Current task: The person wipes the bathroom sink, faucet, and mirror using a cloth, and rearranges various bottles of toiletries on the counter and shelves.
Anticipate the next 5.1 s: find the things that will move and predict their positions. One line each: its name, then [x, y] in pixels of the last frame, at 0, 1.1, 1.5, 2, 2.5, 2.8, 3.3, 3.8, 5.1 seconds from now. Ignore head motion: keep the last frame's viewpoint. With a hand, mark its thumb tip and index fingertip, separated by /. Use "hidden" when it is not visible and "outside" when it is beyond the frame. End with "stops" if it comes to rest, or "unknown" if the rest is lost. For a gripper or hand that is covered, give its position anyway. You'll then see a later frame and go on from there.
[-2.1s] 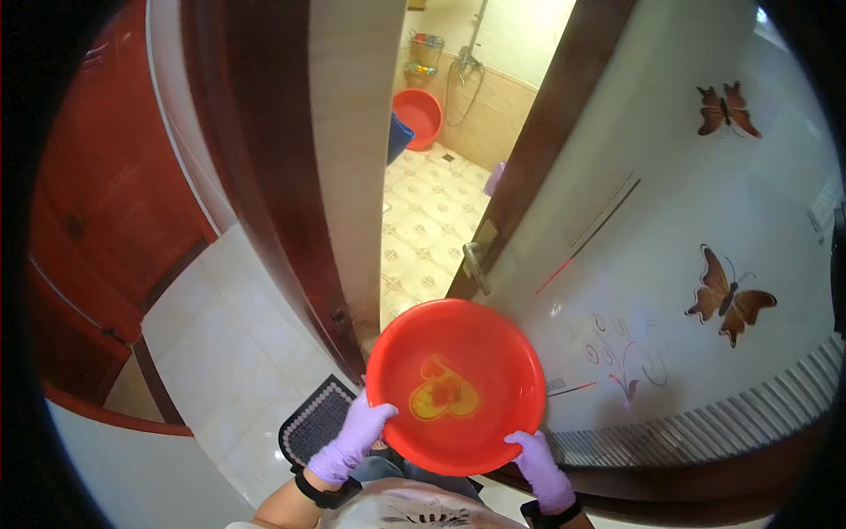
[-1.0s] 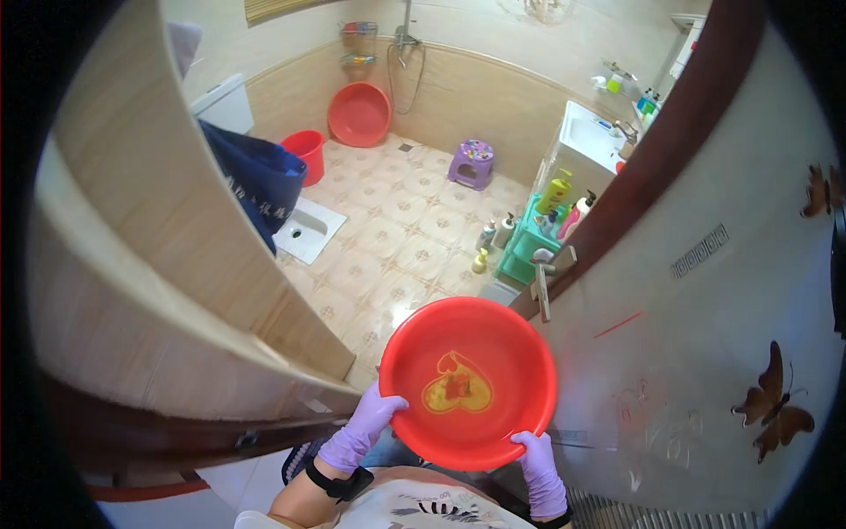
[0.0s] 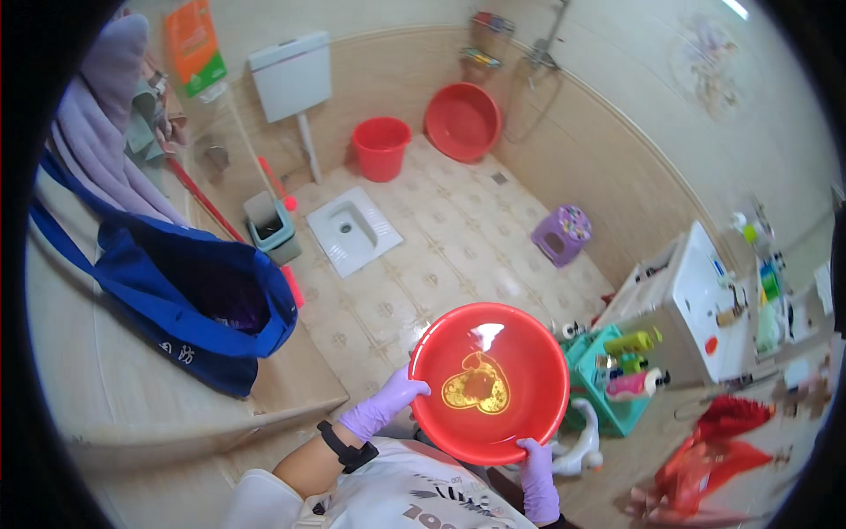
red basin with yellow heart print: [489, 384] [384, 83] [372, 89] [499, 135] [579, 154] [582, 158] [584, 168] [593, 174] [610, 188]
pink-purple cleaning cloth: hidden [403, 128] [407, 110] [484, 158] [560, 170] [564, 176] [564, 188] [567, 187] [585, 199]
left hand: [428, 386]/[433, 368] [391, 125]/[396, 123] [392, 100]/[403, 100] [479, 137]/[480, 141] [558, 150]/[557, 154] [563, 152]/[561, 155] [561, 168]/[561, 166] [571, 174]/[570, 170] [590, 176]/[589, 180]
right hand: [522, 437]/[523, 423] [398, 70]/[402, 65] [460, 86]/[458, 82] [580, 205]/[581, 216] [675, 396]/[686, 415] [669, 421]/[681, 435] [676, 449]/[689, 464] [668, 483]/[682, 494] [674, 470]/[690, 486]

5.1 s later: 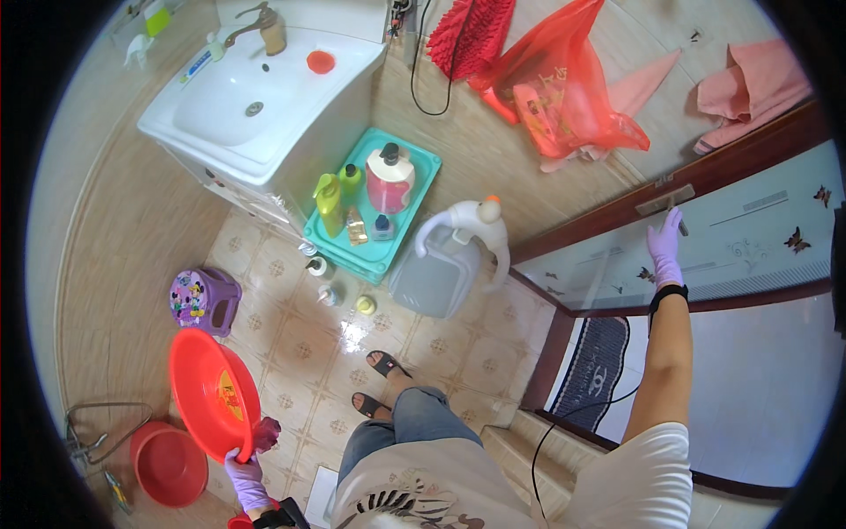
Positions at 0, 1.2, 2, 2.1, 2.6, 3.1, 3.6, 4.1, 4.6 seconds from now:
red basin with yellow heart print: [214, 395] [242, 381] [278, 313] [285, 310] [295, 311] [306, 316] [398, 313] [482, 258] [481, 268]
pink-purple cleaning cloth: [266, 434] [279, 431] [286, 389] [288, 386] [298, 382] [310, 393] [348, 367] [381, 343] [364, 334]
grey and white duck-shaped child seat: [447, 262] [447, 262] [464, 275] [481, 281] [501, 283] [522, 274] [606, 242] stops
left hand: [234, 448]/[235, 440] [270, 415]/[261, 416] [345, 324]/[327, 324] [353, 319]/[335, 319] [351, 327]/[334, 326] [340, 359]/[329, 351] [397, 334]/[394, 324] [432, 300]/[429, 299] [456, 278]/[453, 277]
right hand: [649, 223]/[676, 203] [516, 280]/[535, 270] [505, 294]/[504, 298] [510, 305]/[514, 306] [520, 305]/[522, 305] [533, 294]/[529, 293] [505, 309]/[488, 309] [528, 285]/[526, 285] [526, 292]/[524, 291]

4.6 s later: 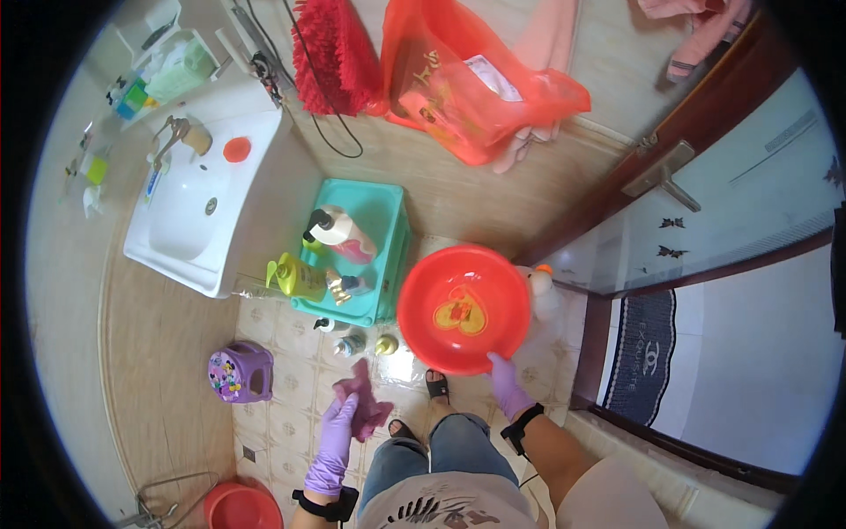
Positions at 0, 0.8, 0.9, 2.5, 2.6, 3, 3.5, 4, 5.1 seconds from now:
red basin with yellow heart print: [464, 309] [549, 326] [550, 331] [492, 318] [492, 319] [508, 320] stops
pink-purple cleaning cloth: [362, 401] [500, 323] stops
left hand: [351, 393]/[357, 386] [420, 377]/[414, 361] [418, 377]/[413, 362] [371, 407]/[367, 393] [366, 410]/[362, 396] [305, 453]/[305, 438] [206, 470]/[210, 462] [156, 448]/[159, 444] [120, 375]/[123, 373]
right hand: [489, 349]/[492, 344] [567, 377]/[569, 370] [567, 380]/[570, 373] [520, 361]/[518, 362] [521, 365]/[518, 368] [490, 377]/[514, 363] [259, 401]/[264, 379] [144, 373]/[146, 357] [122, 283]/[123, 279]

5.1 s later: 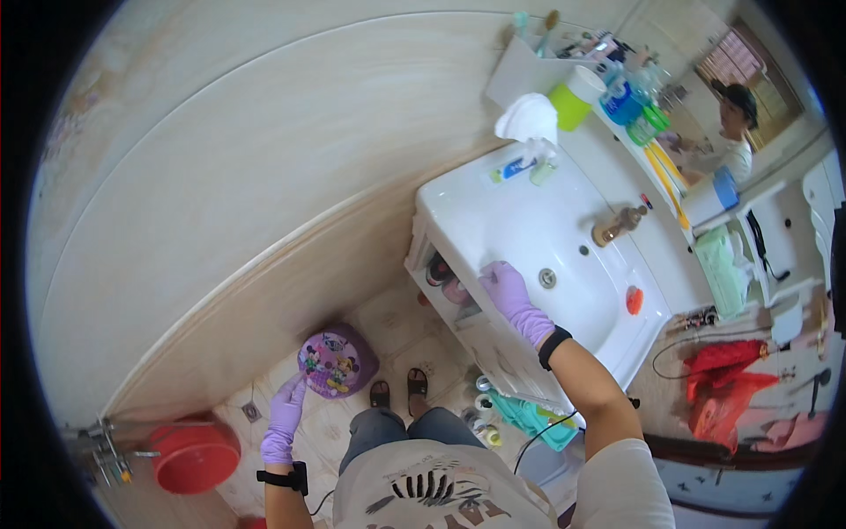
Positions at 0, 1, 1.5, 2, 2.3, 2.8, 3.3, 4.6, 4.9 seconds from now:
bronze faucet lever: [633, 214] [633, 214] [657, 195] [659, 188] [658, 184] [665, 182] [656, 186] stops
left hand: [304, 384]/[302, 373] [512, 238]/[510, 228] [590, 208]/[586, 202] [627, 197]/[625, 195] [634, 200]/[627, 202] [640, 207]/[633, 213] [630, 201]/[625, 206] [632, 208]/[623, 217] [626, 199]/[617, 208]
right hand: [484, 277]/[487, 269] [656, 202]/[670, 207] [671, 196]/[677, 192] [676, 188]/[675, 190] [671, 175]/[670, 182] [679, 175]/[674, 177] [626, 208]/[623, 206] [671, 188]/[685, 173] [668, 187]/[680, 167]

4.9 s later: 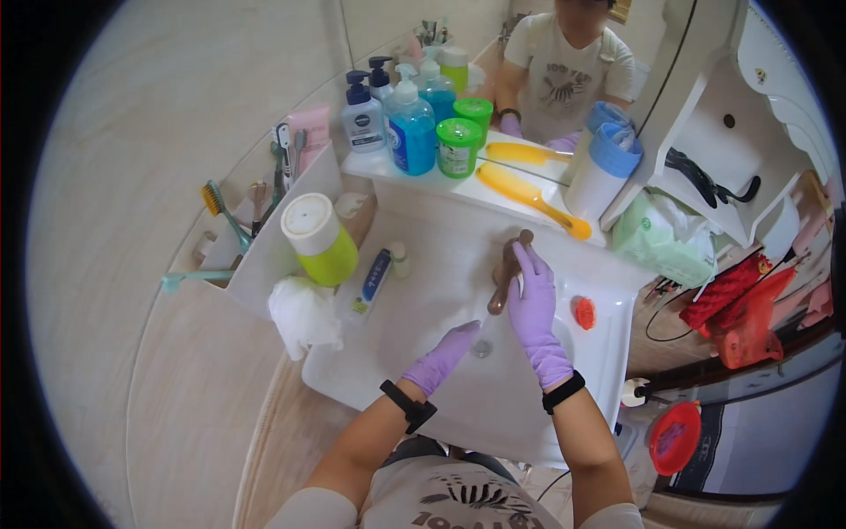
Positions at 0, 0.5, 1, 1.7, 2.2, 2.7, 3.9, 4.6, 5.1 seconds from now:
pink-purple cleaning cloth: [669, 438] [669, 438] [669, 438] [669, 438] [669, 438] [669, 438] [680, 442] [653, 482] [615, 510]
left hand: [478, 321]/[480, 323] [441, 357]/[444, 346] [381, 389]/[387, 375] [465, 342]/[466, 335] [570, 373]/[568, 363] [629, 425]/[622, 412] [632, 432]/[626, 421] [636, 469]/[638, 456] [636, 518]/[636, 508]
right hand: [517, 283]/[519, 244] [436, 360]/[436, 322] [336, 377]/[320, 336] [563, 382]/[566, 360] [647, 465]/[654, 455] [684, 465]/[684, 462] [700, 434]/[697, 430] [686, 472]/[680, 468] [633, 519]/[630, 513]

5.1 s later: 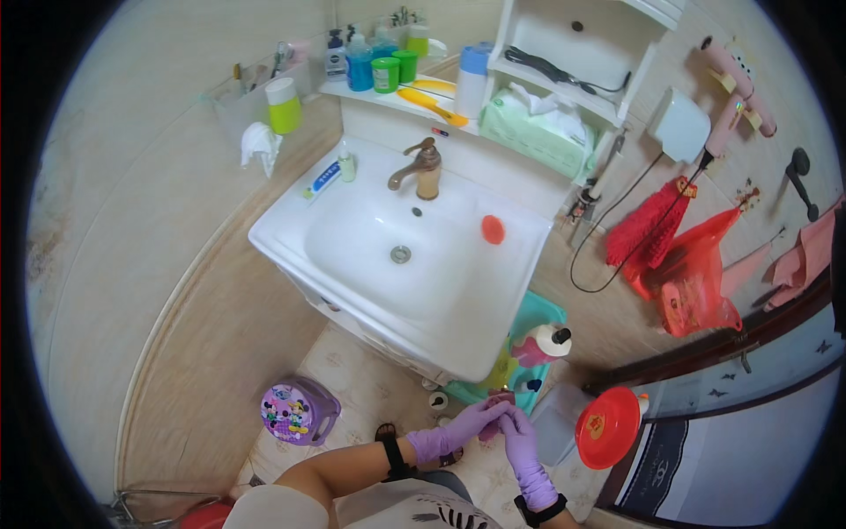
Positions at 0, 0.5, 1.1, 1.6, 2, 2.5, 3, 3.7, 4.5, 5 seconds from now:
pink-purple cleaning cloth: [494, 414] [478, 411] [503, 433] [466, 449] [458, 446] [537, 380] [553, 346] [568, 372] [410, 229] [388, 204]
left hand: [505, 406]/[511, 401] [475, 388]/[487, 396] [514, 423]/[518, 418] [464, 441]/[467, 435] [456, 439]/[461, 434] [537, 370]/[540, 367] [551, 332]/[558, 330] [562, 351]/[574, 349] [380, 131]/[390, 141] [413, 114]/[422, 124]
right hand: [504, 414]/[502, 405] [515, 427]/[516, 413] [566, 400]/[566, 388] [567, 345]/[560, 329] [563, 342]/[559, 332] [576, 350]/[567, 330] [579, 340]/[573, 316] [594, 349]/[572, 344] [413, 205]/[402, 205] [395, 178]/[386, 177]

